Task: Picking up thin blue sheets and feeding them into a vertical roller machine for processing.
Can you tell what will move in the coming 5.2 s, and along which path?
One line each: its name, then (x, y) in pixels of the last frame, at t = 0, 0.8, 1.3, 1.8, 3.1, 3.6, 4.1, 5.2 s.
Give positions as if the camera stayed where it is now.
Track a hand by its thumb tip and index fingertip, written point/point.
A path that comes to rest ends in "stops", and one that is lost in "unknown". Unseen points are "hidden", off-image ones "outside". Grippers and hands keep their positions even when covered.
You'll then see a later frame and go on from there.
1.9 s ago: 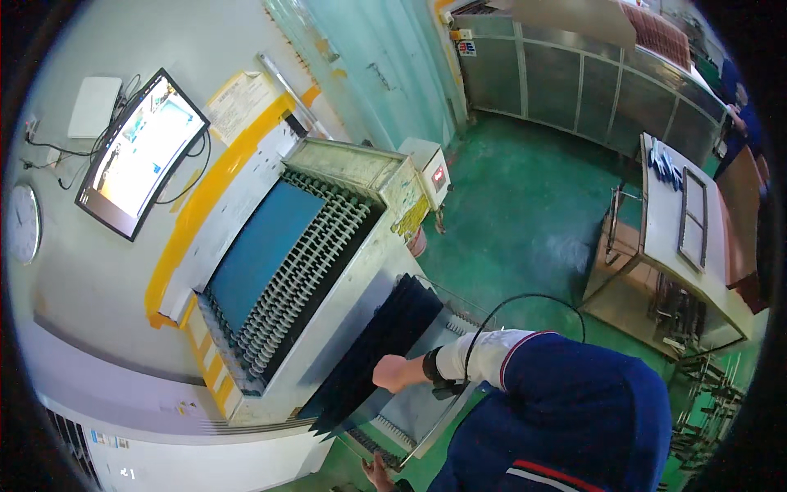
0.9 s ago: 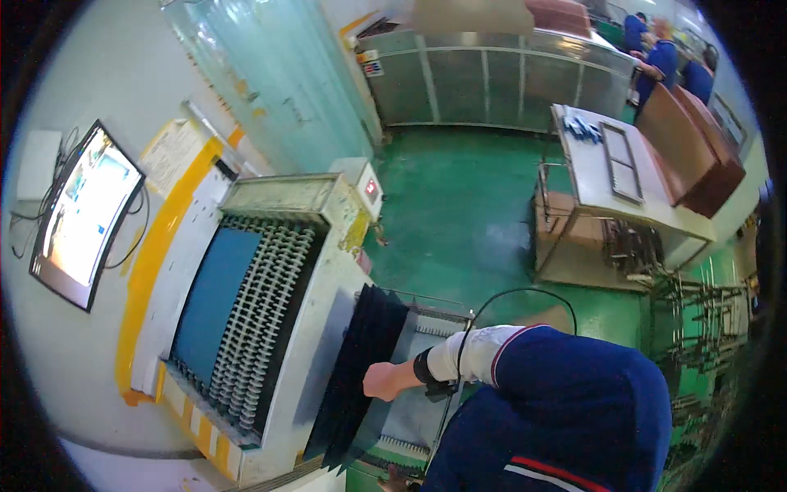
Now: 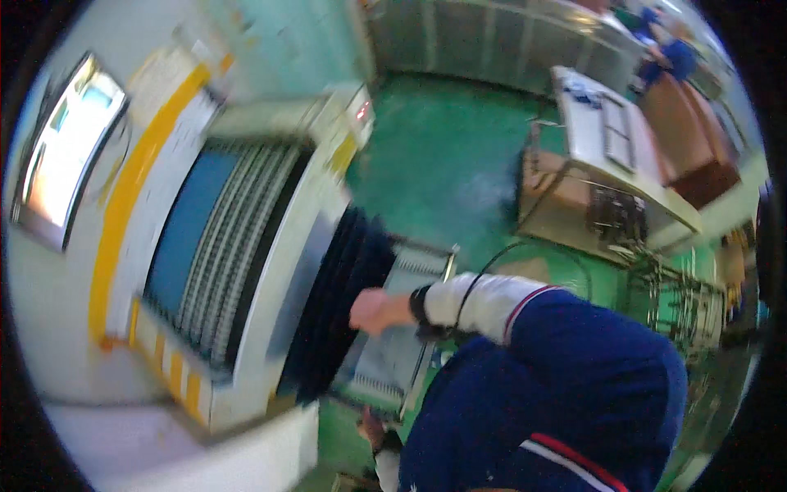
thin blue sheet: (354, 312) (343, 310) (338, 323) (339, 332) (243, 285) (224, 272) (212, 274) (203, 268)
right hand: (371, 325)/(365, 324) (362, 324)/(361, 318) (363, 316)/(363, 311) (367, 318)/(367, 309) (297, 227)/(294, 227) (281, 257)/(286, 264) (268, 270)/(280, 282) (259, 272)/(240, 258)

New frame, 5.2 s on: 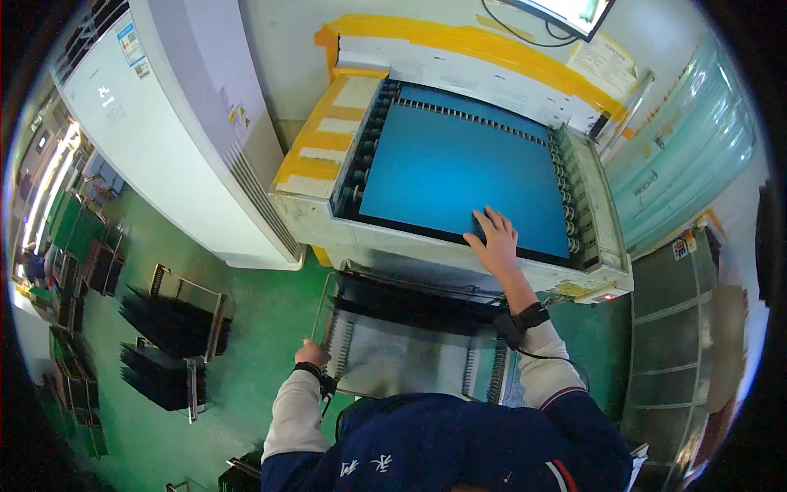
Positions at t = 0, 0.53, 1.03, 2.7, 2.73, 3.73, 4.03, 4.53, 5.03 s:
thin blue sheet: (465, 172) (456, 179) (343, 171) stops
left hand: (327, 357)/(307, 347) (327, 356)/(307, 345) (327, 353)/(312, 345) (329, 345)/(322, 342) stops
right hand: (468, 237)/(479, 213) (468, 242)/(477, 222) (443, 341)/(443, 326) (450, 335)/(458, 323) (449, 336)/(457, 324) (439, 331)/(453, 318) stops

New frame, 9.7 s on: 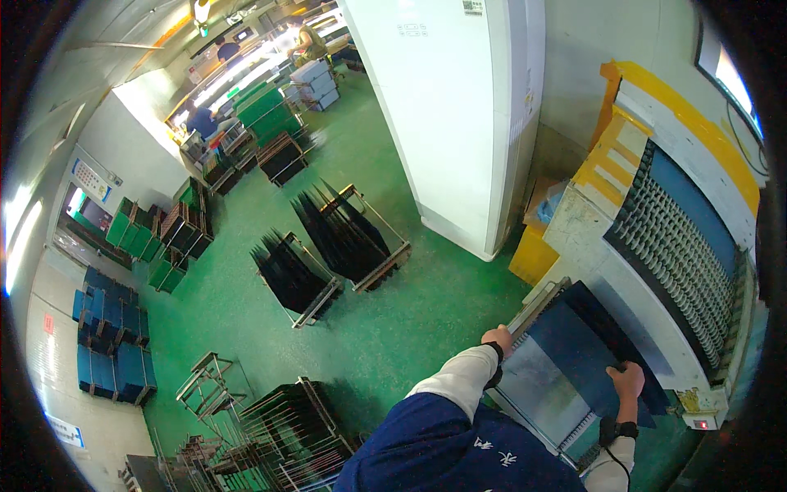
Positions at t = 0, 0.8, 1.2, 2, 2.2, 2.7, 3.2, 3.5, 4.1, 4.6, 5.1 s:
thin blue sheet: (583, 354) (580, 356) (576, 358) (582, 354) (576, 359) (595, 349) (678, 301) (666, 291) (670, 262) (671, 254) (677, 247)
left hand: (505, 345)/(501, 336) (504, 341)/(498, 335) (502, 341)/(495, 334) (504, 340)/(493, 330) (503, 342)/(493, 331) (501, 338)/(491, 331) (495, 350)/(484, 331) (493, 348)/(481, 330) (489, 349)/(476, 330) (481, 349)/(469, 332) (480, 352)/(469, 320)
right hand: (610, 372)/(624, 369) (607, 375)/(621, 371) (603, 380)/(613, 379) (606, 373)/(617, 367) (602, 379)/(611, 374) (645, 387)/(652, 377) (709, 382)/(709, 374) (694, 361)/(691, 355) (681, 313)/(672, 312) (670, 292)/(679, 281) (670, 282)/(682, 267)

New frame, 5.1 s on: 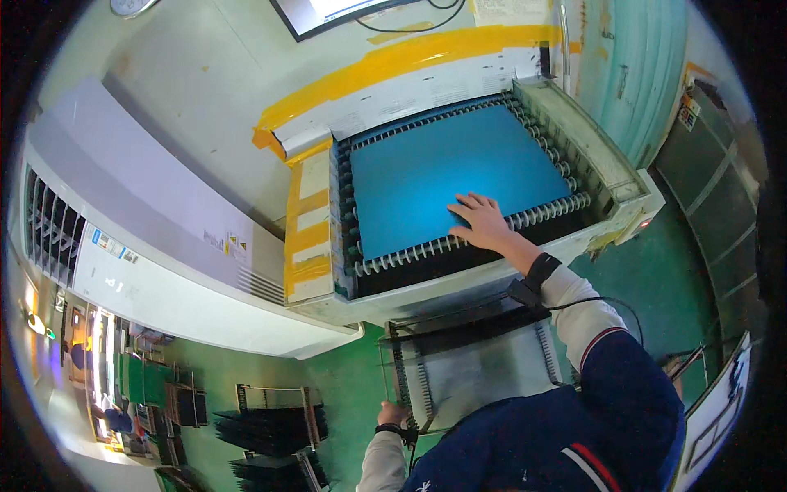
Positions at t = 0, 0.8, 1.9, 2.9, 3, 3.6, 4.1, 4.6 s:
thin blue sheet: (450, 176) (453, 170) (450, 156) stops
left hand: (410, 413)/(380, 403) (407, 408)/(386, 405) (399, 412)/(380, 402) (403, 414)/(390, 409) (400, 413)/(395, 407) stops
right hand: (455, 233)/(453, 206) (460, 235)/(459, 214) (493, 351)/(495, 345) (491, 340)/(492, 337) (491, 340)/(492, 337) (489, 342)/(492, 337) stops

